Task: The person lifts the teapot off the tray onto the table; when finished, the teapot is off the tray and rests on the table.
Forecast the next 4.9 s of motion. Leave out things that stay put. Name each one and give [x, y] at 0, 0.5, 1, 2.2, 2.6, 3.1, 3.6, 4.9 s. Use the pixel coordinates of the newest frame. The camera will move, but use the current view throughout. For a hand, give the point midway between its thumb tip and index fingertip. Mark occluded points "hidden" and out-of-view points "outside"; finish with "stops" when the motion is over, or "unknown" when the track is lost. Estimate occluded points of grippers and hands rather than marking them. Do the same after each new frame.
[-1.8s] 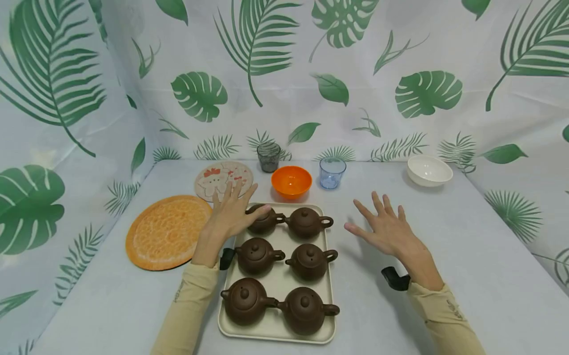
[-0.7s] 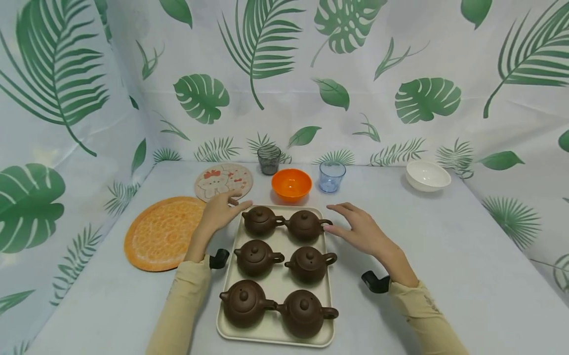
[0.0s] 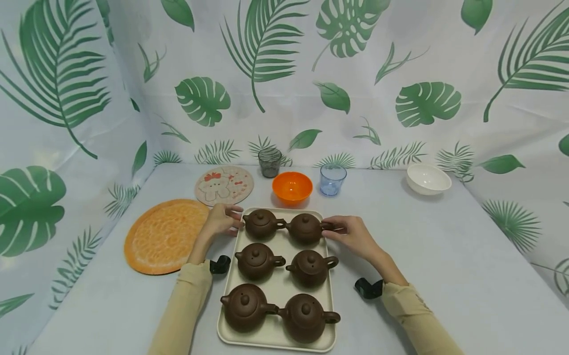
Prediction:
brown clay teapot: [305, 229] [305, 229] [305, 229] [412, 225] [412, 230] stops
right hand: [330, 228] [330, 225] [332, 225] [440, 223] [439, 227] [440, 227] [431, 211] [286, 218]

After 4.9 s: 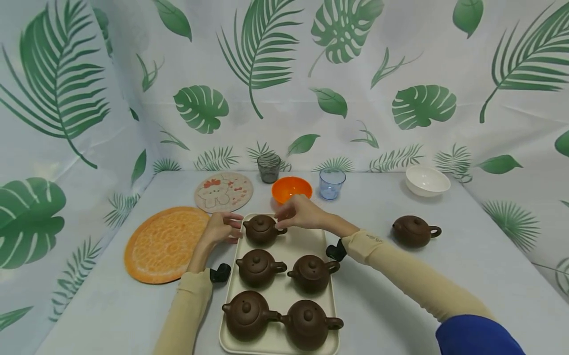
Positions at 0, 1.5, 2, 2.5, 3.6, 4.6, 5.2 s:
brown clay teapot: [261, 230] [264, 229] [293, 212] [340, 214] [350, 225] stops
right hand: [286, 222] [289, 225] [319, 210] [366, 211] [375, 221] [347, 228] [335, 265]

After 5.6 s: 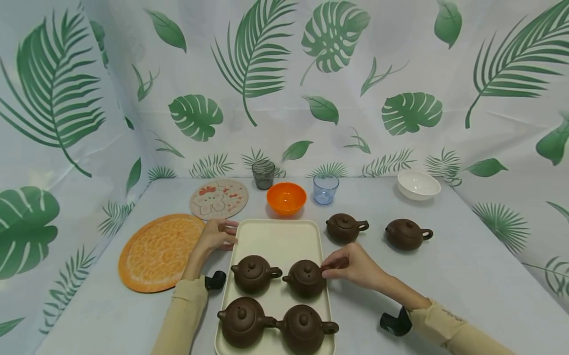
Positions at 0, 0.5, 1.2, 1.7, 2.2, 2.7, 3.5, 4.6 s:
brown clay teapot: [306, 278] [305, 279] [331, 269] [393, 269] [423, 272] stops
right hand: [330, 272] [330, 271] [357, 262] [420, 264] [451, 267] [449, 266] [440, 251] [295, 266]

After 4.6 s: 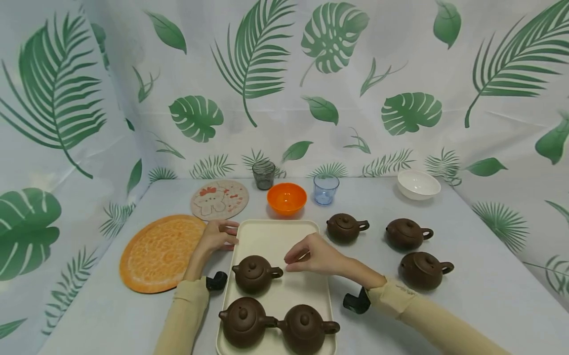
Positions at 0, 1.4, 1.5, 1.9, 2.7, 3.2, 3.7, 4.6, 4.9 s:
brown clay teapot: [253, 274] [257, 275] [260, 273] [292, 265] [344, 263] stops
right hand: [296, 266] [283, 267] [285, 265] [318, 258] [372, 258] [372, 259] [372, 259] [346, 281] [339, 304]

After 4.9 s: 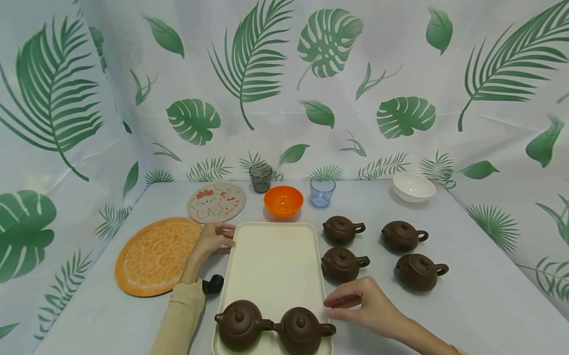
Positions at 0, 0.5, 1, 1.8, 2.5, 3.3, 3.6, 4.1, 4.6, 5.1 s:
brown clay teapot: [300, 330] [300, 330] [299, 330] [320, 324] [415, 312] [432, 315] stops
right hand: [335, 305] [330, 325] [327, 328] [350, 315] [445, 305] [461, 309] [462, 310] [459, 303] [406, 282] [318, 293]

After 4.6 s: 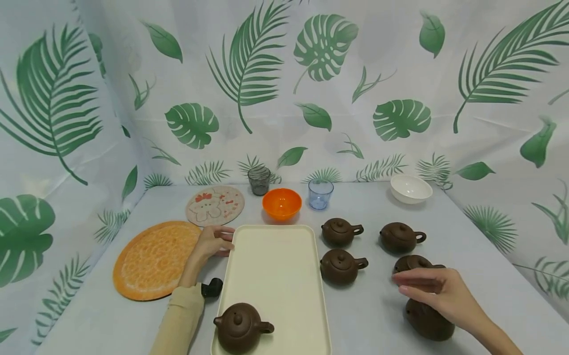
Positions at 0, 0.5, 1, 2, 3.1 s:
brown clay teapot: [239, 327] [239, 327] [239, 327] [244, 327] [348, 307]
right hand: [404, 282] [316, 294] [275, 320] [273, 321] [376, 302]

